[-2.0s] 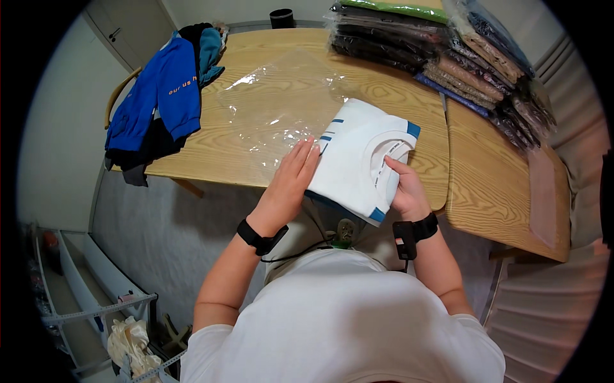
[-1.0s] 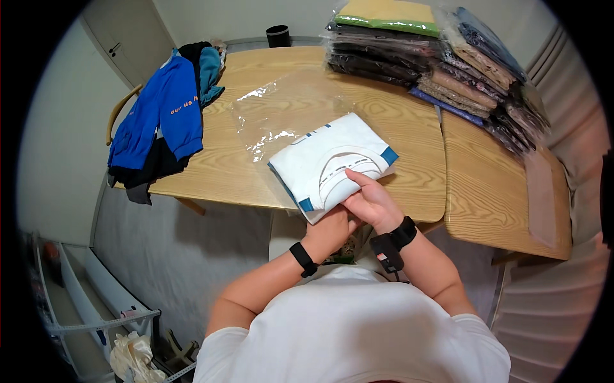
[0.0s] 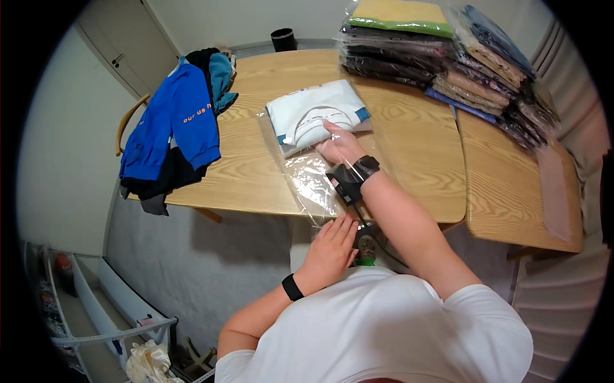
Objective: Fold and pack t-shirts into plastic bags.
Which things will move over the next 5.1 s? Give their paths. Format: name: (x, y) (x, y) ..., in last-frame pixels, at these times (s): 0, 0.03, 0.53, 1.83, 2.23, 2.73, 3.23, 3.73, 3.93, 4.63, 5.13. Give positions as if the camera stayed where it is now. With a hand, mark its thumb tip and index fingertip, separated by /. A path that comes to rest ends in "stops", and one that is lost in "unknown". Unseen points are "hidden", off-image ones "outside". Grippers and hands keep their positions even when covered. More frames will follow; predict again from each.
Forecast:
folded white t-shirt with blue trim: (317, 116) (316, 116) (313, 117) (409, 145) (422, 157) (422, 157) (417, 171) (413, 181) (412, 181) (411, 175) (409, 177)
clear plastic bag: (321, 146) (322, 146) (320, 148) (397, 187) (410, 192) (408, 197) (406, 202) (413, 183) (413, 179) (412, 175) (409, 179)
left hand: (355, 252)/(355, 224) (354, 252)/(355, 224) (351, 252)/(355, 225) (351, 149)/(346, 154) (333, 183)/(353, 159) (349, 194)/(363, 187) (350, 198)/(355, 198) (356, 169)/(352, 198) (356, 168)/(354, 194) (399, 172)/(395, 148) (401, 203)/(412, 168)
right hand: (323, 117)/(315, 113) (323, 118)/(315, 115) (319, 122)/(312, 123) (459, 185)/(458, 193) (461, 220)/(463, 200) (452, 230)/(448, 217) (465, 221)/(458, 218) (475, 195)/(464, 212) (471, 192)/(462, 207) (417, 191)/(420, 171) (416, 199)/(417, 175)

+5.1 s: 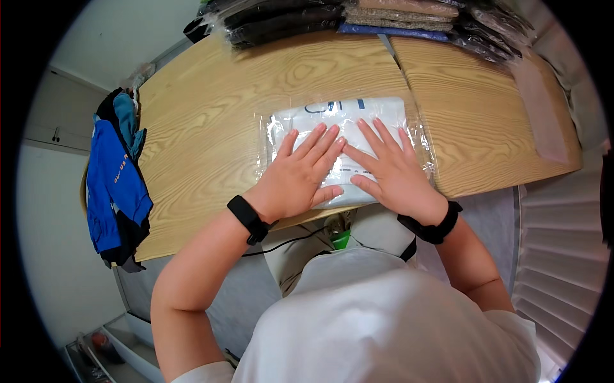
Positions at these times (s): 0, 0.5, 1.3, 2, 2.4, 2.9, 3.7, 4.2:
folded white t-shirt with blue trim: (340, 150) (338, 151) (338, 150) (338, 153) (338, 149) (342, 144) (303, 135) (319, 121)
clear plastic bag: (342, 150) (341, 152) (342, 150) (343, 154) (338, 148) (342, 143) (303, 135) (319, 121)
left hand: (338, 189)/(339, 140) (338, 194)/(339, 145) (329, 184)/(332, 140) (328, 186)/(331, 141) (292, 200)/(300, 174) (288, 189)/(285, 173) (216, 162)/(219, 135) (246, 156)/(242, 159)
right hand: (355, 178)/(348, 147) (354, 185)/(347, 153) (350, 177)/(342, 144) (354, 186)/(344, 145) (397, 194)/(390, 177) (408, 194)/(407, 167) (370, 139)/(367, 120) (391, 119)/(397, 117)

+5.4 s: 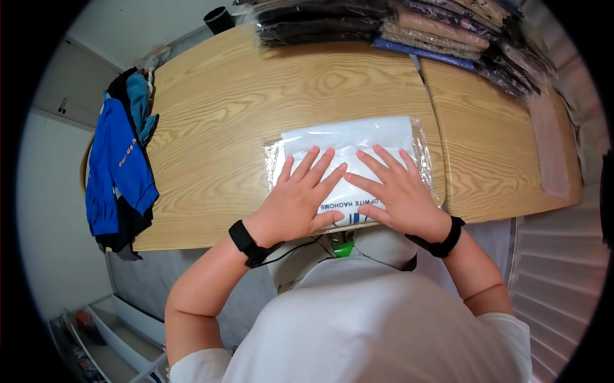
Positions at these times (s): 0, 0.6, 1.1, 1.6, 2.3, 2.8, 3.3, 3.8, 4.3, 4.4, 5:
folded white t-shirt with blue trim: (349, 172) (351, 168) (352, 168) (353, 166) (347, 187) (525, 124) (527, 5) (515, 2) (527, 10) stops
clear plastic bag: (351, 172) (351, 169) (352, 168) (353, 166) (350, 188) (525, 124) (528, 5) (515, 2) (527, 10) stops
right hand: (363, 209)/(351, 176) (418, 171)/(433, 143) (405, 175)/(412, 175) (440, 165)/(416, 153) (393, 191)/(375, 185) (551, 160)/(527, 128) (541, 18)/(535, 15) (528, 16)/(521, 16) (531, 26)/(526, 34) (540, 31)/(532, 39) (553, 61)/(550, 38)

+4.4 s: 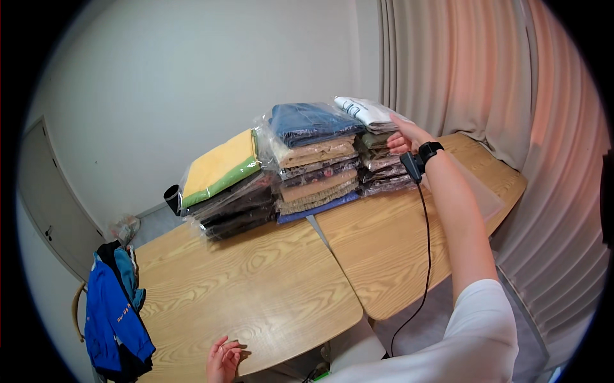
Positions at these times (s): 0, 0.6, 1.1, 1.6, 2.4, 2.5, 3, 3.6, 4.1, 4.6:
blue sweatshirt with orange lettering: (113, 315) (113, 315) (108, 317) (97, 311) (228, 340) (231, 338) (287, 330) (281, 316) (278, 307) (271, 310)
left hand: (219, 346)/(226, 337) (212, 343)/(212, 335) (143, 340)/(134, 344) (144, 291)/(146, 292) (221, 367)/(205, 350) (216, 369)/(196, 350) (250, 345)/(251, 320) (206, 325)/(199, 316) (169, 266)/(154, 249) (180, 311)/(179, 304)
right hand: (391, 116)/(392, 128) (406, 137)/(396, 118) (415, 279)/(408, 273) (364, 303)/(357, 301) (315, 316)/(307, 315) (333, 309)/(324, 307) (412, 319)/(406, 313) (323, 269)/(325, 251) (318, 257)/(328, 254) (325, 243)/(331, 243)

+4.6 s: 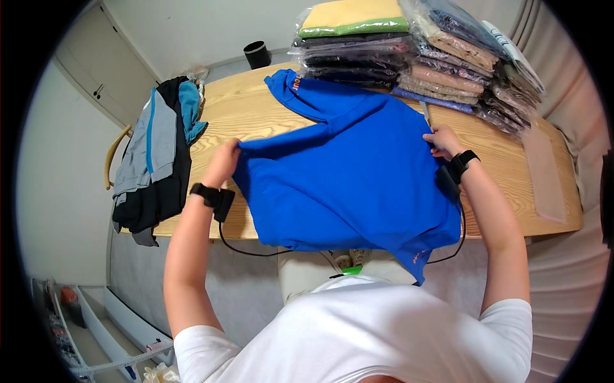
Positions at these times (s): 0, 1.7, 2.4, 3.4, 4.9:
blue sweatshirt with orange lettering: (347, 176) (342, 229) (333, 185) (351, 189) (377, 172)
left hand: (240, 151)/(241, 144) (230, 258)/(237, 259) (233, 221)/(246, 214) (239, 225)/(244, 210) (371, 116)/(390, 114)
right hand: (422, 136)/(426, 138) (485, 237)/(474, 222) (428, 155)/(417, 159) (466, 159)/(449, 146) (424, 217)/(429, 214)

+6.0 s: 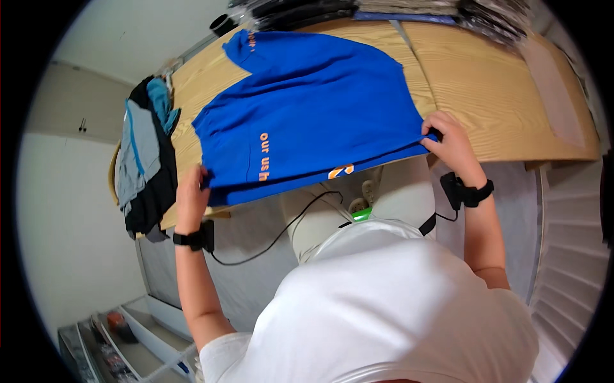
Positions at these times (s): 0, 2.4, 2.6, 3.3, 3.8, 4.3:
blue sweatshirt with orange lettering: (307, 117) (298, 121) (298, 122) (286, 135) (301, 127) (321, 125)
left hand: (204, 186)/(204, 172) (213, 118)/(210, 106) (216, 119)/(214, 107) (212, 152)/(215, 144) (234, 92)/(244, 82) (291, 83)/(293, 67)
right hand: (425, 141)/(430, 133) (291, 42)/(297, 32) (294, 20)/(297, 13) (372, 72)/(381, 76) (389, 53)/(383, 51) (386, 58)/(386, 52)

